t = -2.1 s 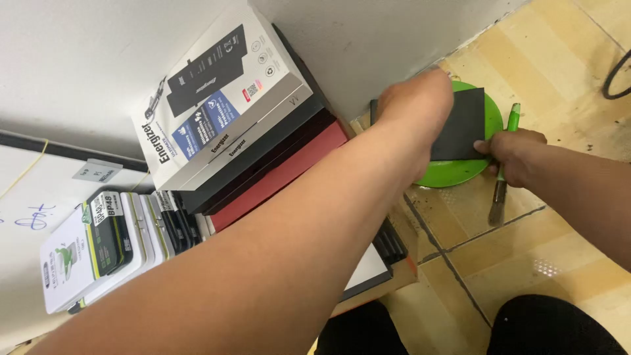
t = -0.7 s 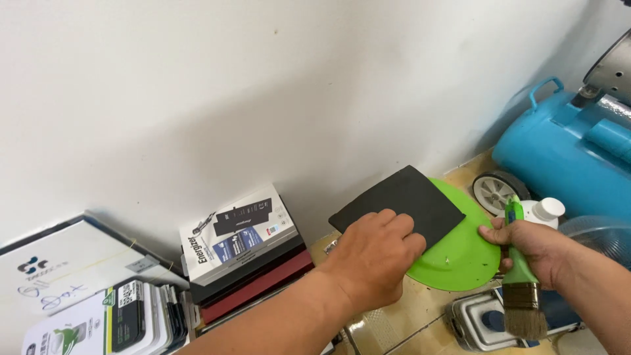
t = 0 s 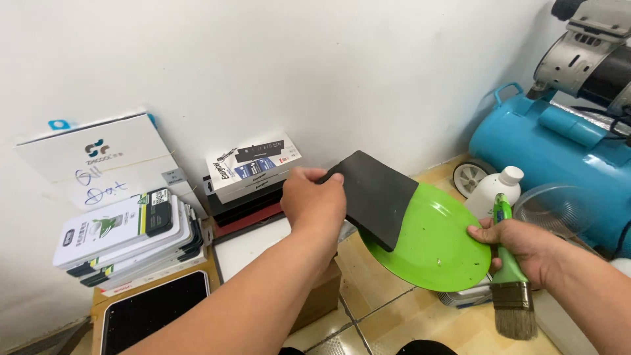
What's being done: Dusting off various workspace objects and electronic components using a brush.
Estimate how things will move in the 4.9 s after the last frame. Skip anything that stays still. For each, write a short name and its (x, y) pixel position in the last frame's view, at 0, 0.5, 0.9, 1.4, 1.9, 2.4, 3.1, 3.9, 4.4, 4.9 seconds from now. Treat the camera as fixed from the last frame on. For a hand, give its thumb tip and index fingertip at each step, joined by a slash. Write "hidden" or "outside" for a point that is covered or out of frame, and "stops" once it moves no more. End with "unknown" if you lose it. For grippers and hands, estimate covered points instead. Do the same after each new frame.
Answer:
green plastic plate: (426, 237) (466, 254) (451, 260) (384, 226) (373, 215) (360, 212) (371, 218) (376, 213) (374, 190) (378, 202)
black rubber mat: (370, 197) (343, 210) (377, 258) (351, 247) hidden hidden hidden hidden hidden (390, 258)
green-handled paintbrush: (509, 267) (571, 303) (551, 286) (494, 195) (414, 180) (439, 198) (450, 186) (450, 161) (442, 164) (436, 172)
left hand: (339, 176)/(323, 175) (307, 182)/(325, 170) (383, 222)/(394, 232) (349, 191)/(349, 209) (339, 186)/(342, 207) (335, 186)/(337, 212) (344, 193)/(342, 214) (351, 197)/(347, 209) (351, 176)/(349, 190) (344, 167)/(351, 196)
right hand: (470, 229)/(467, 231) (523, 256)/(513, 259) (505, 244)/(505, 242) (476, 162)/(467, 183) (403, 169)/(393, 178) (423, 193)/(422, 204) (437, 179)/(435, 187) (443, 152)/(439, 160) (427, 154)/(427, 161) (424, 161)/(420, 169)

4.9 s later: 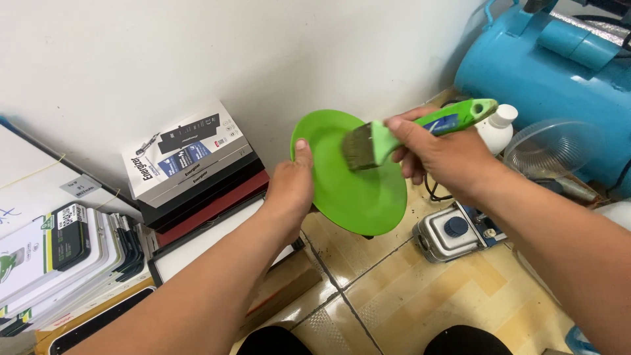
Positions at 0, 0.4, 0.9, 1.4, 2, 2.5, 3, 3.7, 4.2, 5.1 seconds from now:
green plastic plate: (349, 174) (357, 180) (360, 179) (347, 198) (375, 204) (365, 157) (369, 186) (392, 203) (385, 199) (382, 207)
black rubber mat: (368, 237) (366, 244) (363, 253) (361, 262) (382, 272) (381, 263) (381, 253) (389, 274) (389, 271) (380, 286)
green-handled paintbrush: (414, 133) (426, 121) (440, 120) (467, 161) (481, 192) (467, 178) (485, 162) (468, 155) (493, 153) (520, 142)
left hand: (302, 138)/(318, 168) (308, 144)/(323, 173) (308, 150)/(326, 175) (313, 167)/(320, 194) (348, 176)/(346, 206) (336, 141)/(343, 167) (343, 163)/(338, 179) (354, 157)/(351, 187) (343, 158)/(347, 186) (343, 166)/(347, 195)
right hand: (397, 122)/(394, 131) (415, 107)/(401, 121) (411, 114)/(408, 119) (457, 149)/(449, 157) (458, 193)/(459, 199) (461, 161)/(440, 170) (481, 142)/(461, 153) (459, 137)/(451, 147) (467, 137)/(464, 144) (507, 118)/(500, 130)

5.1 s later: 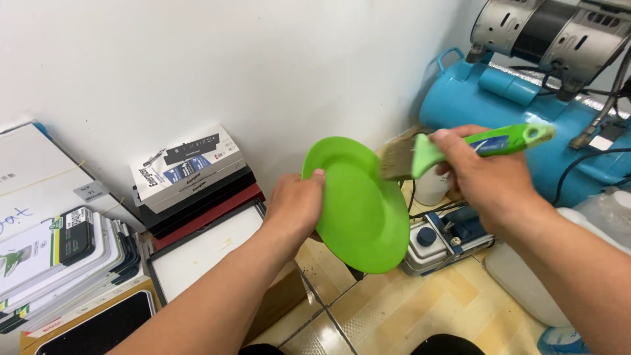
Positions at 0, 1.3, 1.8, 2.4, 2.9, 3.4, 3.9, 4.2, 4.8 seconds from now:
green plastic plate: (356, 205) (375, 239) (335, 212) (385, 240) (388, 239) (351, 219) (346, 191) (340, 194) (347, 150)
black rubber mat: (356, 273) (379, 298) (350, 272) (385, 305) (384, 305) (355, 282) (356, 254) (350, 256) (385, 195)
green-handled paintbrush: (458, 150) (428, 157) (435, 210) (451, 164) (428, 157) (459, 144) (433, 166) (460, 155) (473, 221)
left hand: (322, 169)/(327, 198) (311, 177)/(317, 214) (289, 167)/(300, 199) (317, 178)/(333, 213) (327, 179)/(333, 217) (304, 163)/(315, 202) (292, 142)/(303, 182) (291, 143)/(306, 181) (277, 168)/(305, 168)
right hand: (446, 132)/(444, 142) (394, 149)/(385, 153) (406, 196)/(408, 216) (429, 151)/(417, 166) (408, 143)/(397, 155) (436, 135)/(438, 146) (417, 148)/(407, 160) (430, 141)/(427, 149) (439, 170)/(435, 182)

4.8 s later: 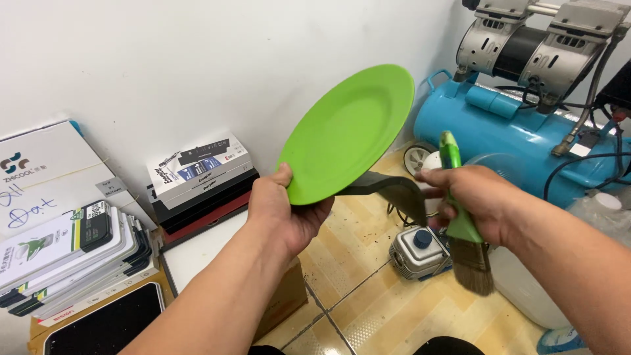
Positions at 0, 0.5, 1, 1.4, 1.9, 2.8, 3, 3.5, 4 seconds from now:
green plastic plate: (345, 135) (388, 174) (527, 165) (629, 249) outside outside stops
black rubber mat: (380, 188) (391, 233) (431, 184) (414, 185) (413, 189) (396, 214) (397, 200) (398, 208) (412, 187)
green-handled paintbrush: (461, 215) (478, 208) (558, 227) (575, 272) (575, 270) (459, 203) (486, 190) (486, 165) (477, 222)
left hand: (283, 164)/(308, 165) (328, 154)/(348, 175) (406, 159)/(404, 167) (392, 184)/(391, 169) (391, 188)/(377, 168) (375, 219)/(382, 200) (365, 222)/(372, 194) (368, 214)/(377, 188) (375, 214)/(388, 180)
right hand: (428, 169)/(426, 181) (466, 145)/(455, 169) (552, 188)/(552, 188) (625, 263)/(617, 258) (605, 257)/(587, 250) (470, 168)/(454, 193) (486, 159)/(477, 185) (492, 134)/(473, 156) (459, 172)/(440, 181)

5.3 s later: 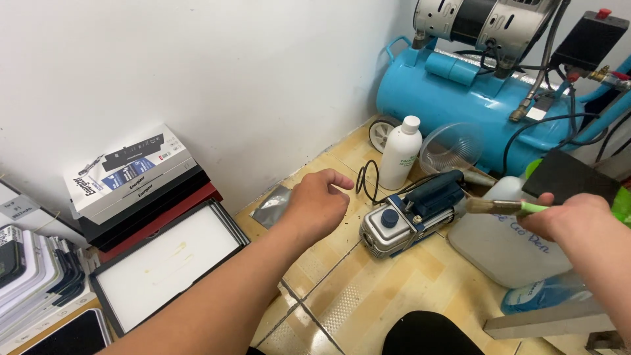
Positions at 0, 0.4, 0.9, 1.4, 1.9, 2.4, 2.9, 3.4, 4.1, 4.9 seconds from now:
green-handled paintbrush: (532, 208) (443, 205) (363, 206) (325, 195) (291, 187) (327, 203) (333, 165) (317, 138) (347, 117) (402, 147)
small silver foil bag: (273, 206) (273, 206) (273, 206) (273, 206) (273, 206) (290, 178) (278, 105) (272, 86) (293, 151) (292, 148)
left hand: (339, 200)/(348, 188) (327, 205)/(339, 194) (259, 157)/(255, 132) (274, 169)/(278, 162) (275, 195)/(277, 189) (287, 178)/(278, 170) (300, 131)/(277, 145) (274, 105)/(279, 115) (264, 134)/(268, 145) (292, 124)/(294, 143)
right hand: (595, 205)/(572, 207) (451, 169)/(448, 181) (344, 181)/(342, 183) (306, 195)/(311, 191) (294, 196)/(300, 193) (308, 196)/(318, 194) (304, 142)/(305, 149) (284, 127)/(278, 122) (342, 94)/(346, 123) (391, 144)/(402, 153)

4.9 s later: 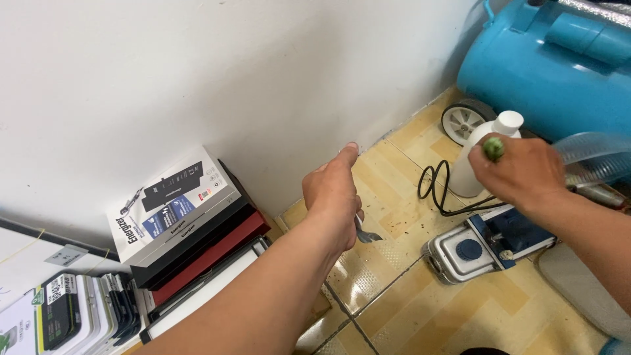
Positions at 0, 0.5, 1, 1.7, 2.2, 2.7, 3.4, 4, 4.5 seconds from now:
green-handled paintbrush: (493, 156) (514, 125) (524, 96) (567, 135) hidden hidden (390, 143) (330, 197) (334, 249)
small silver foil bag: (364, 233) (315, 287) (307, 295) (315, 322) (315, 290) (264, 141) (268, 150) (264, 146) (270, 144)
white plastic bottle: (481, 156) (486, 163) (470, 134) (487, 163) (489, 167) (490, 171) (490, 171) hidden hidden
left hand: (352, 147)/(354, 166) (330, 146)/(316, 200) (349, 191)/(351, 203) (337, 199)/(352, 206) (327, 194)/(340, 200) (233, 102)/(244, 111) (247, 102)/(255, 117) (252, 118)/(240, 123) (247, 125)/(238, 130)
right hand: (477, 152)/(490, 162) (482, 132)/(499, 131) (477, 107)/(509, 80) (515, 115)/(545, 107) unknown

